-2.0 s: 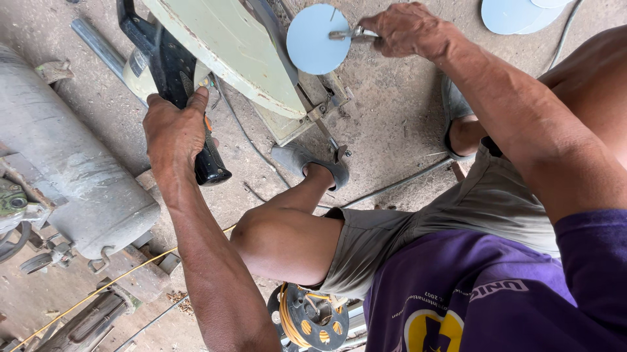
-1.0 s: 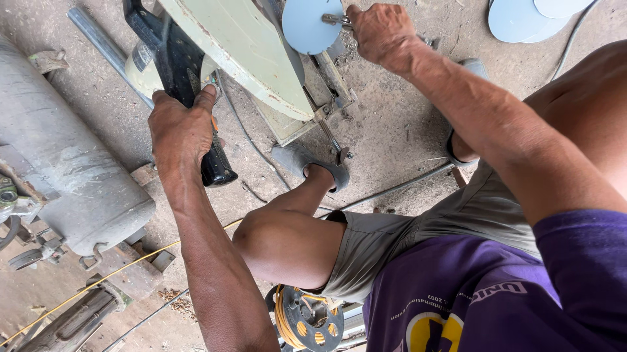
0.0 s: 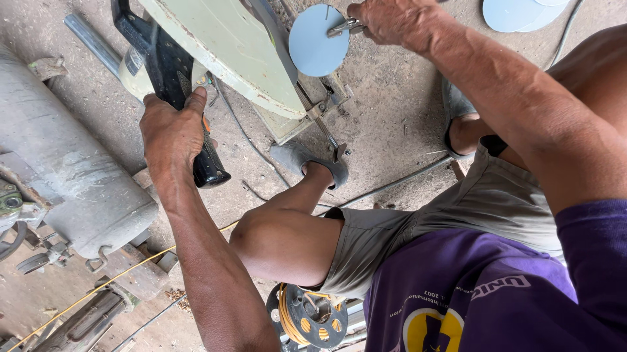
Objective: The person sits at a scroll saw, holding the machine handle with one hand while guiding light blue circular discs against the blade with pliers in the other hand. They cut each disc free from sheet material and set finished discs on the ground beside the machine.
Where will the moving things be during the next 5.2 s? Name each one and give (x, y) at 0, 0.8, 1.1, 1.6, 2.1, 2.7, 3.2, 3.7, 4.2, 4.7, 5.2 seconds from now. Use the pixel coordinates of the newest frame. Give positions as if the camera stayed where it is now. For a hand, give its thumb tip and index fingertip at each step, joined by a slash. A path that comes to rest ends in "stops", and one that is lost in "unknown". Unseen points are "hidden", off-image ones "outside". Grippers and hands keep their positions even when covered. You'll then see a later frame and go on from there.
light blue metal disc: (318, 40) (315, 14) (323, 16) (325, 33) (307, 25) (308, 24) (311, 31) (315, 42) (303, 17) (309, 29) (316, 36)
steel locking pliers: (353, 25) (360, 15) (368, 30) (363, 45) (341, 40) (343, 30) (347, 21) (361, 30) (342, 17) (345, 4) (332, 8)
right hand: (366, 32)/(359, 17) (372, 23)/(381, 17) (373, 61)/(384, 23) (371, 64)/(371, 41) (358, 63)/(356, 42) (371, 43)/(361, 28) (364, 33)/(362, 7) (369, 56)/(365, 22) (349, 30)/(344, 21) (337, 18)/(336, 14) (342, 9)/(337, 2)

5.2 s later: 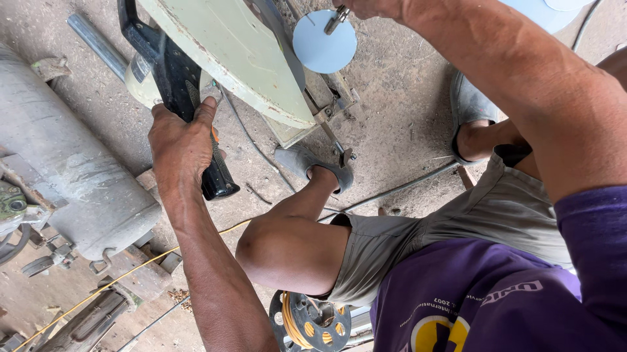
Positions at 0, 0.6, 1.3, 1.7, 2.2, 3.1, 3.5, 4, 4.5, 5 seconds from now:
light blue metal disc: (324, 41) (300, 5) (313, 25) (311, 36) (314, 61) (336, 68) (336, 62) (317, 56) (316, 73) (338, 43)
steel locking pliers: (341, 13) (330, 5) (345, 47) (338, 80) (341, 95) (367, 100) (353, 100) (330, 90) (351, 102) (371, 83)
right hand: (352, 14)/(346, 7) (344, 27)/(335, 14) (359, 60)/(354, 49) (337, 100)/(349, 77) (348, 117)/(358, 89) (360, 118)/(371, 99) (353, 106)/(350, 92) (325, 107)/(329, 90) (350, 117)/(346, 104) (367, 105)/(364, 81)

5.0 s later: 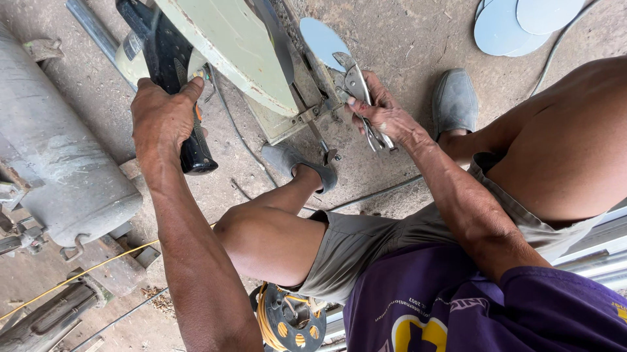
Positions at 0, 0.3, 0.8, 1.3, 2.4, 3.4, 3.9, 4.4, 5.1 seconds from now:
light blue metal disc: (324, 44) (332, 39) (296, 46) (308, 70) (312, 33) (312, 36) (321, 30) (322, 24) (315, 40)
steel locking pliers: (354, 85) (349, 91) (324, 89) (342, 95) (326, 76) (339, 71) (354, 64) (339, 67) (343, 70)
right hand: (348, 105)/(347, 83) (354, 110)/(358, 83) (330, 110)/(341, 84) (358, 114)/(361, 88) (322, 88)/(326, 86) (353, 63)/(334, 66) (350, 79)/(352, 69) (330, 88)/(336, 74) (341, 93)/(343, 86)

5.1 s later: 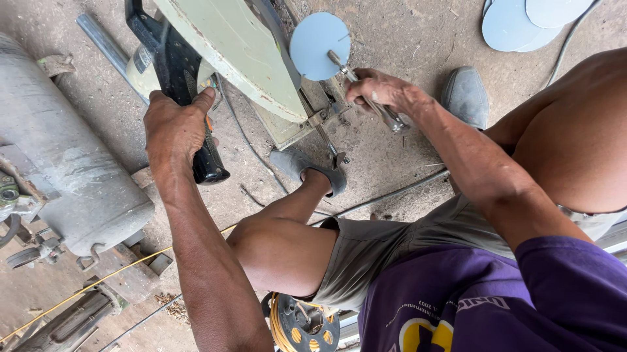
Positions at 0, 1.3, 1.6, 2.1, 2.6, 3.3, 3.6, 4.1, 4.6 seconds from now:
light blue metal disc: (320, 46) (323, 34) (311, 35) (317, 42) (320, 48) (322, 23) (317, 44) (317, 64) (319, 59)
steel locking pliers: (350, 75) (361, 50) (345, 40) (353, 38) (350, 30) (359, 39) (349, 73) (347, 85) (342, 87)
right hand: (348, 98)/(349, 91) (367, 59)/(364, 56) (361, 49)/(354, 44) (363, 51)/(361, 41) (356, 31)/(358, 25) (368, 52)/(371, 44) (344, 98)/(357, 67) (356, 108)/(365, 76) (346, 98)/(351, 89)

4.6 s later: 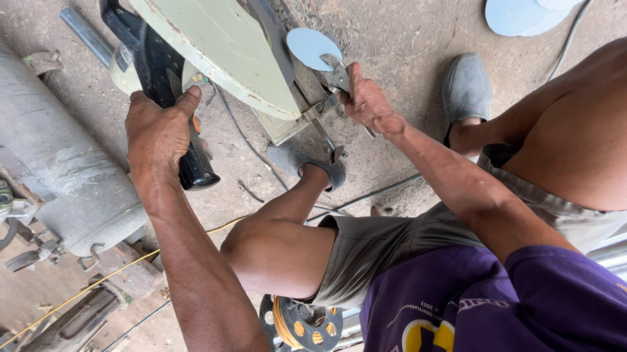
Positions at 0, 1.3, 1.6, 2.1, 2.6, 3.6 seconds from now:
light blue metal disc: (313, 49) (336, 36) (324, 31) (307, 52) (303, 42) (305, 25)
steel locking pliers: (338, 78) (363, 83) (351, 79) (336, 75) (334, 64) (333, 63)
left hand: (197, 90)/(174, 100) (202, 75)/(171, 90) (203, 72)/(172, 85) (193, 81)/(177, 93) (195, 86)/(166, 93) (194, 85)/(179, 105)
right hand: (342, 89)/(348, 80) (356, 107)/(360, 80) (343, 105)/(349, 77) (379, 97)/(351, 67) (349, 84)/(346, 51) (331, 92)/(329, 83)

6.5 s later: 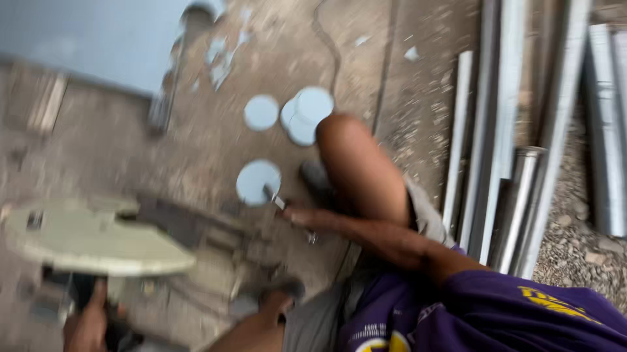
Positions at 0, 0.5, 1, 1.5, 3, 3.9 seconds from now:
light blue metal disc: (259, 182) (216, 197) (190, 219) (189, 219) (199, 219) (207, 226)
steel locking pliers: (278, 202) (245, 213) (213, 232) (210, 233) (222, 198) (231, 211)
right hand: (277, 211)/(283, 218) (248, 232)/(246, 223) (222, 244)/(216, 232) (216, 243)/(216, 233) (236, 204)/(233, 196) (248, 213)/(235, 200)

